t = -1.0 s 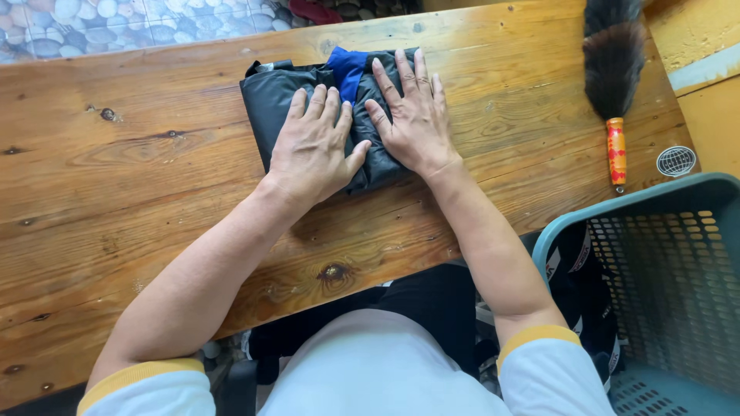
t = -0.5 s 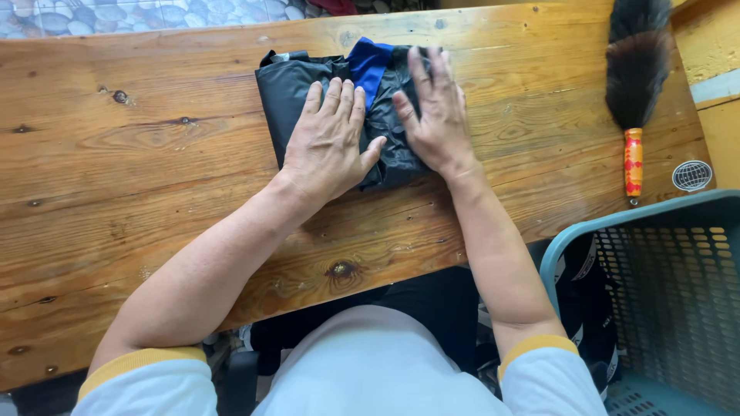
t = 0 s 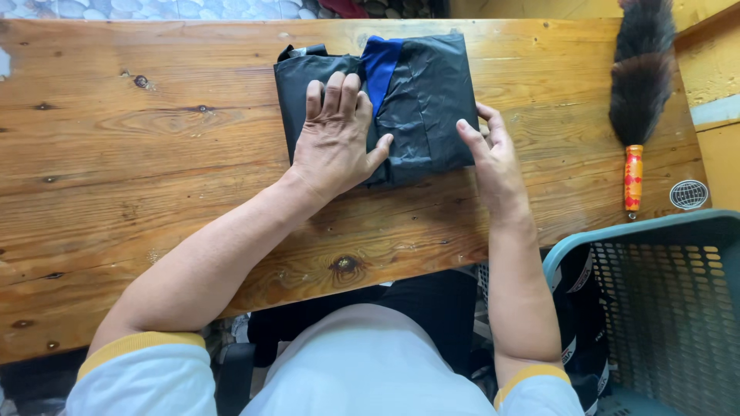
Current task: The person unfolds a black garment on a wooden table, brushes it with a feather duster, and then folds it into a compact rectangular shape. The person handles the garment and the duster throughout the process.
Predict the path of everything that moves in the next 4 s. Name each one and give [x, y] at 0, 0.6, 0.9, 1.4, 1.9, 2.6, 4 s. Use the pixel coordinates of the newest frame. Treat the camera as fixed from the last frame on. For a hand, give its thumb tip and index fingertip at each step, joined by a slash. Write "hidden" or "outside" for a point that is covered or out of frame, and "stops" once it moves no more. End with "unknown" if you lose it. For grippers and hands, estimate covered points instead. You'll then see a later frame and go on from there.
black folded garment with blue trim: [377, 113] [341, 113] [324, 116] [333, 126] [357, 115] [343, 130] [323, 191]
left hand: [393, 139]/[359, 98] [318, 92]/[326, 79] [298, 70]/[288, 63] [318, 95]/[272, 66] [340, 107]/[315, 90] [333, 127]/[302, 129] [325, 126]/[316, 144]
right hand: [462, 122]/[468, 104] [353, 176]/[375, 120] [347, 190]/[321, 136] [370, 107]/[369, 103] [373, 94]/[387, 94] [388, 86]/[402, 84] [311, 128]/[312, 116]

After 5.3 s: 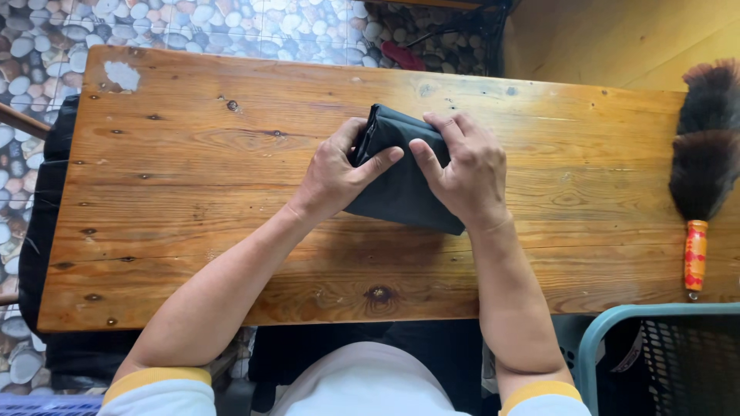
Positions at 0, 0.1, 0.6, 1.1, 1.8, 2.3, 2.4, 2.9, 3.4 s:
black folded garment with blue trim: [405, 173] [404, 174] [421, 146] [418, 149] [391, 178] [384, 186] [383, 187] [392, 184] [398, 187]
left hand: [401, 149]/[385, 134] [403, 151]/[387, 137] [400, 163]/[390, 120] [397, 160]/[389, 136] [380, 132]/[379, 128] [369, 122]/[371, 140] [366, 120]/[367, 140] [427, 196]/[401, 122] [413, 179]/[384, 111]
right hand: [413, 143]/[426, 114] [411, 144]/[429, 123] [450, 119]/[462, 119] [447, 118]/[456, 122] [405, 145]/[423, 136] [389, 151]/[411, 145] [386, 148]/[409, 146] [393, 134]/[398, 135] [390, 137]/[413, 149]

